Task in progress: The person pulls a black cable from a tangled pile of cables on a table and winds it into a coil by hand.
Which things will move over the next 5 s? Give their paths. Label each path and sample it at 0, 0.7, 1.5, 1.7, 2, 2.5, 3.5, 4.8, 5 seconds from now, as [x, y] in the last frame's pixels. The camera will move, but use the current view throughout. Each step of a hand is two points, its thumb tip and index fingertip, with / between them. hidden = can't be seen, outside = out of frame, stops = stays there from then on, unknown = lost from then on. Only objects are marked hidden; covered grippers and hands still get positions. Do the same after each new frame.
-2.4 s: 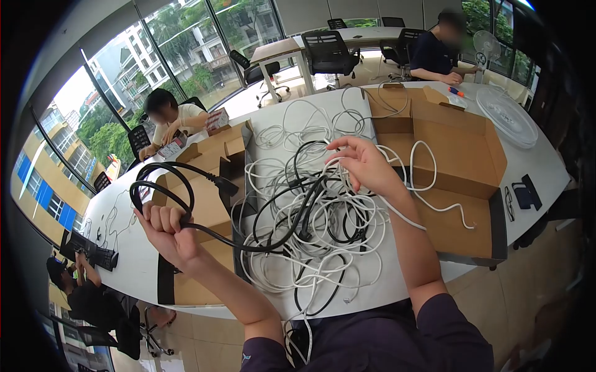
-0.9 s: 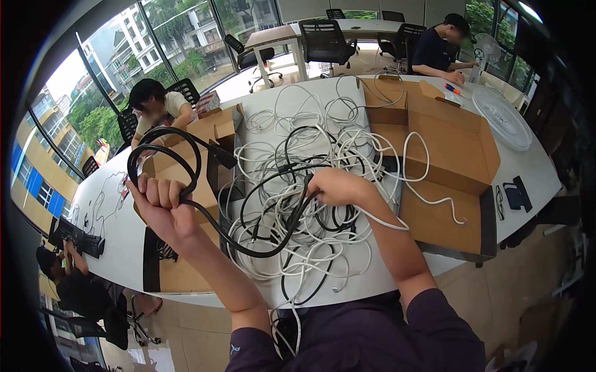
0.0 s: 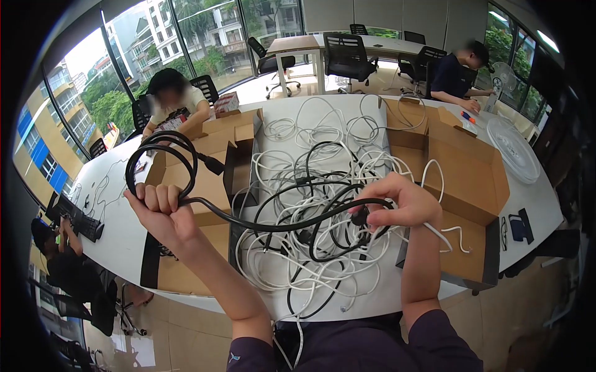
thick black power cable: [188, 191] [195, 179] [211, 177] [320, 156] [333, 173] [291, 162] [142, 183] [216, 160] [231, 169]
left hand: [125, 191]/[142, 197] [141, 181]/[162, 181] [207, 232]/[207, 196] [368, 251]/[328, 201] [380, 228]/[349, 190] [299, 179]/[296, 174] [137, 187]/[143, 194] [185, 160]/[198, 163] [169, 166]/[189, 169]
right hand: [371, 224]/[356, 212] [494, 215]/[448, 113] [421, 156]/[420, 111] [411, 149]/[398, 120] [400, 149]/[370, 133] [335, 219]/[335, 156] [381, 207]/[373, 200] [340, 146]/[332, 157] [338, 162]/[346, 149]

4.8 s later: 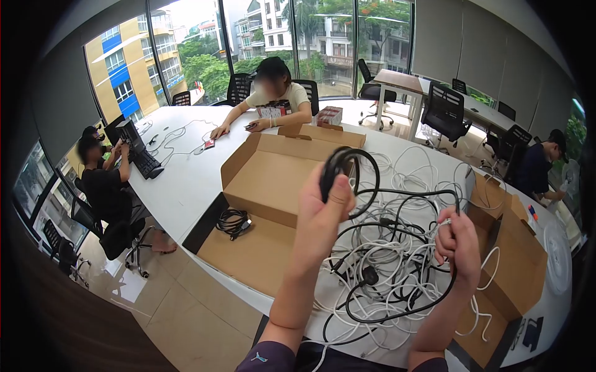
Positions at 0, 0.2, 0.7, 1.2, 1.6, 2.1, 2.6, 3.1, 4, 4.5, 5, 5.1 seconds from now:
thick black power cable: [359, 181] [362, 193] [412, 232] [384, 223] [392, 222] [423, 209] [372, 199] [317, 204] [430, 223] [409, 209] [379, 188] [380, 187]
left hand: [346, 172]/[351, 178] [327, 170]/[341, 181] [373, 196]/[404, 197] [321, 182]/[359, 173] [331, 189]/[362, 180] [421, 226]/[423, 216] [338, 195]/[351, 172] [241, 187]/[257, 162] [401, 188]/[426, 200] [345, 171]/[374, 162] [299, 181]/[324, 159] [306, 178]/[334, 161]
right hand: [454, 213]/[444, 219] [438, 222]/[446, 213] [426, 231]/[427, 200] [406, 243]/[399, 245] [448, 236]/[433, 255] [462, 222]/[446, 210] [430, 252]/[418, 250] [460, 232]/[454, 239] [487, 226]/[465, 219] [459, 247]/[443, 250] [459, 239]/[441, 248] [458, 236]/[440, 242]

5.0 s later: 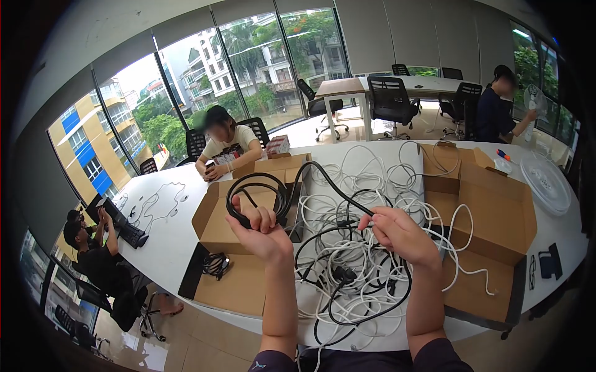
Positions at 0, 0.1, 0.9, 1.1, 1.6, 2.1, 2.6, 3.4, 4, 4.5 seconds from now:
thick black power cable: [282, 200] [283, 200] [353, 199] [357, 209] [338, 198] [284, 198] [298, 207] [296, 205] [329, 219] [406, 248]
left hand: [227, 214]/[241, 193] [230, 211]/[246, 191] [330, 194]/[355, 201] [326, 191]/[354, 196] [307, 188]/[325, 187] [235, 189]/[248, 183] [245, 190]/[257, 189] [249, 186]/[257, 184] [266, 190]/[287, 194] [372, 230]/[386, 247]
right hand: [375, 217]/[363, 230] [376, 214]/[363, 225] [349, 213]/[349, 206] [333, 225]/[339, 206] [317, 240]/[311, 211] [335, 259]/[322, 246] [341, 294]/[315, 275] [391, 263]/[379, 254] [392, 208]/[386, 211] [420, 188]/[403, 180]

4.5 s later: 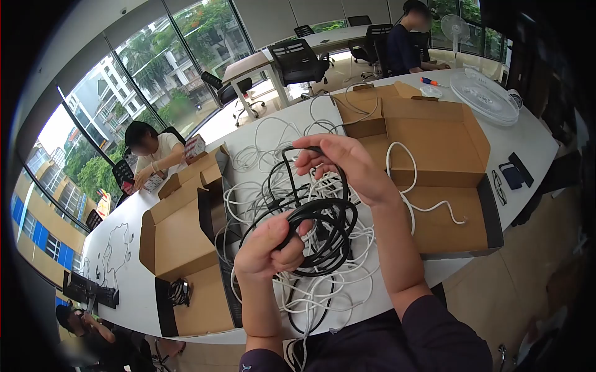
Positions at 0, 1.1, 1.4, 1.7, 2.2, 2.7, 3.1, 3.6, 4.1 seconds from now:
thick black power cable: [326, 223] [292, 200] [288, 212] [286, 238] [280, 241] [275, 219] [260, 205] [200, 208] [188, 213]
left hand: [274, 219]/[301, 231] [300, 200]/[279, 192] [300, 221]/[277, 186] [294, 264]/[300, 234] [281, 276]/[295, 248] [287, 229]/[277, 215] [262, 211]/[251, 207] [151, 225]/[171, 219] [151, 221]/[170, 219]
right hand: [321, 147]/[299, 144] [296, 207]/[281, 189] [296, 214]/[276, 200] [302, 234]/[270, 226] [294, 233]/[262, 229] [289, 217]/[252, 198] [273, 219]/[257, 185] [265, 250]/[256, 209] [276, 223]/[265, 227]

